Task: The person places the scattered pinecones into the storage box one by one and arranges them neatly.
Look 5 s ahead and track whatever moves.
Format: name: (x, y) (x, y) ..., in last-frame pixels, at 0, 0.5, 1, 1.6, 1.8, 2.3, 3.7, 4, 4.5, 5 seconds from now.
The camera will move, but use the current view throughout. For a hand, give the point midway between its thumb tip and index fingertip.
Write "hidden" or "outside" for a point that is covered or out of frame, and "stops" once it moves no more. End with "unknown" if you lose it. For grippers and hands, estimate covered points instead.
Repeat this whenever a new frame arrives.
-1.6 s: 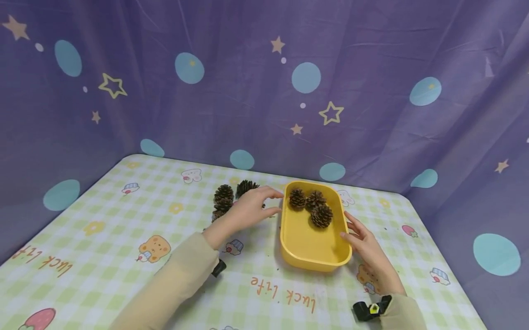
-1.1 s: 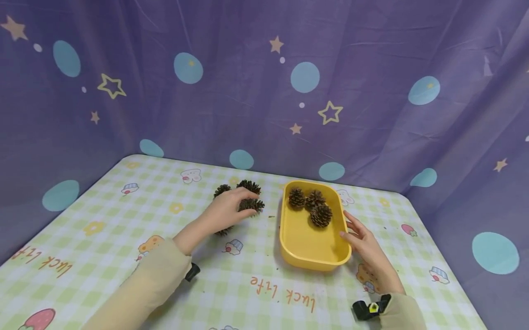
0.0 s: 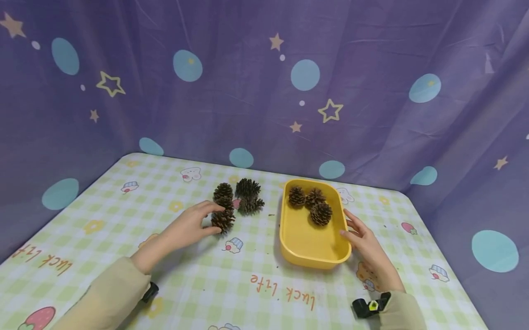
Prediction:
brown pinecone: (222, 221) (223, 219) (222, 218) (232, 212) (237, 210) (250, 203) (289, 198) (294, 201) (299, 204) (301, 207)
left hand: (218, 218) (225, 216) (224, 219) (234, 209) (239, 208) (251, 200) (290, 198) (296, 200) (300, 199) (302, 204)

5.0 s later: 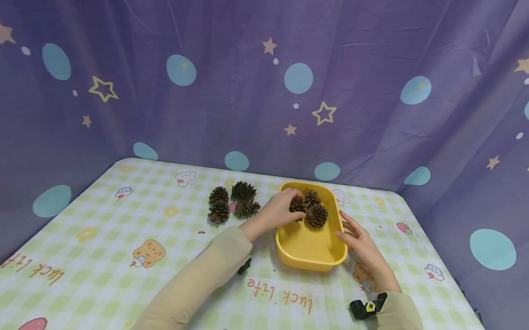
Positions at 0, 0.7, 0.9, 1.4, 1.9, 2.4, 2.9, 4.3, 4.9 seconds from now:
left hand: (298, 206) (295, 209) (294, 210) (294, 211) (294, 209) (274, 203) (245, 199) (220, 204) (220, 207)

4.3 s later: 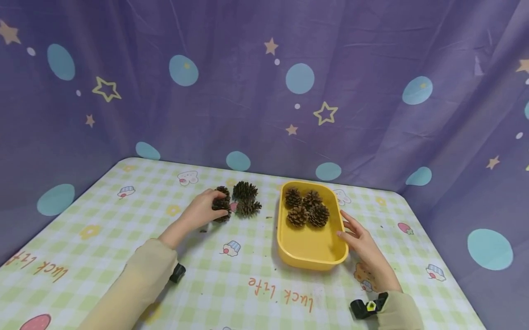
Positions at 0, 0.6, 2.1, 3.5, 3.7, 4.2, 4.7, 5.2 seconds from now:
brown pinecone: (221, 209) (220, 209) (253, 200) (303, 217) (308, 220) (317, 229) (321, 232) (322, 234)
left hand: (222, 203) (221, 207) (255, 197) (306, 215) (310, 219) (318, 228) (321, 233) (323, 233)

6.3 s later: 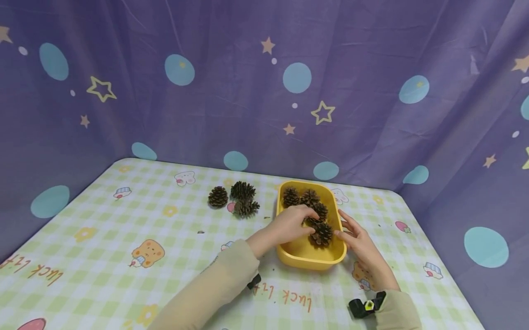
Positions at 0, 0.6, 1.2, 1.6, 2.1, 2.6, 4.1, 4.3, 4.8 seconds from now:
brown pinecone: (217, 196) (217, 196) (217, 196) (217, 196) (218, 197) (218, 196) (217, 195) (219, 195) (233, 193)
left hand: (311, 224) (284, 208) (250, 199) (230, 191) (219, 187) (218, 190) (217, 191) (219, 190) (234, 189)

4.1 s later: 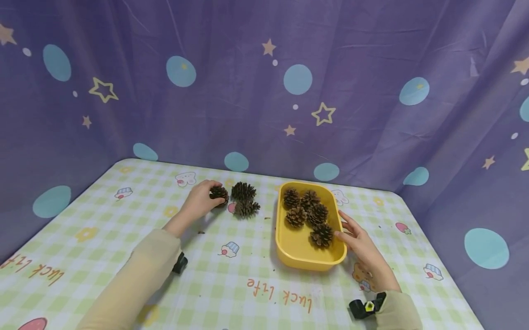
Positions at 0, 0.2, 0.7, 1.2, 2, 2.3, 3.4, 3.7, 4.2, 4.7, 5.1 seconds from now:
brown pinecone: (218, 195) (220, 195) (234, 193) (251, 198) (275, 206) (285, 212) (297, 232) stops
left hand: (218, 192) (220, 191) (234, 189) (252, 194) (277, 203) (287, 209) (299, 231) (299, 231) (298, 225) (297, 224) (289, 212)

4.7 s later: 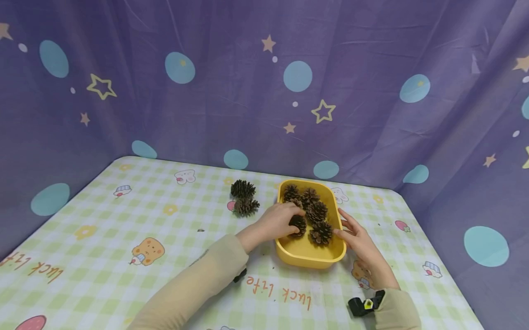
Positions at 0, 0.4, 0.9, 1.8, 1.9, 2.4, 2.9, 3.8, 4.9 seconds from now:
brown pinecone: (246, 206) (246, 206) (246, 206) (249, 205) (249, 205) (250, 203) (253, 200) (267, 201) (300, 224)
left hand: (297, 222) (289, 210) (263, 199) (249, 202) (249, 203) (248, 202) (252, 199) (270, 197) (301, 222)

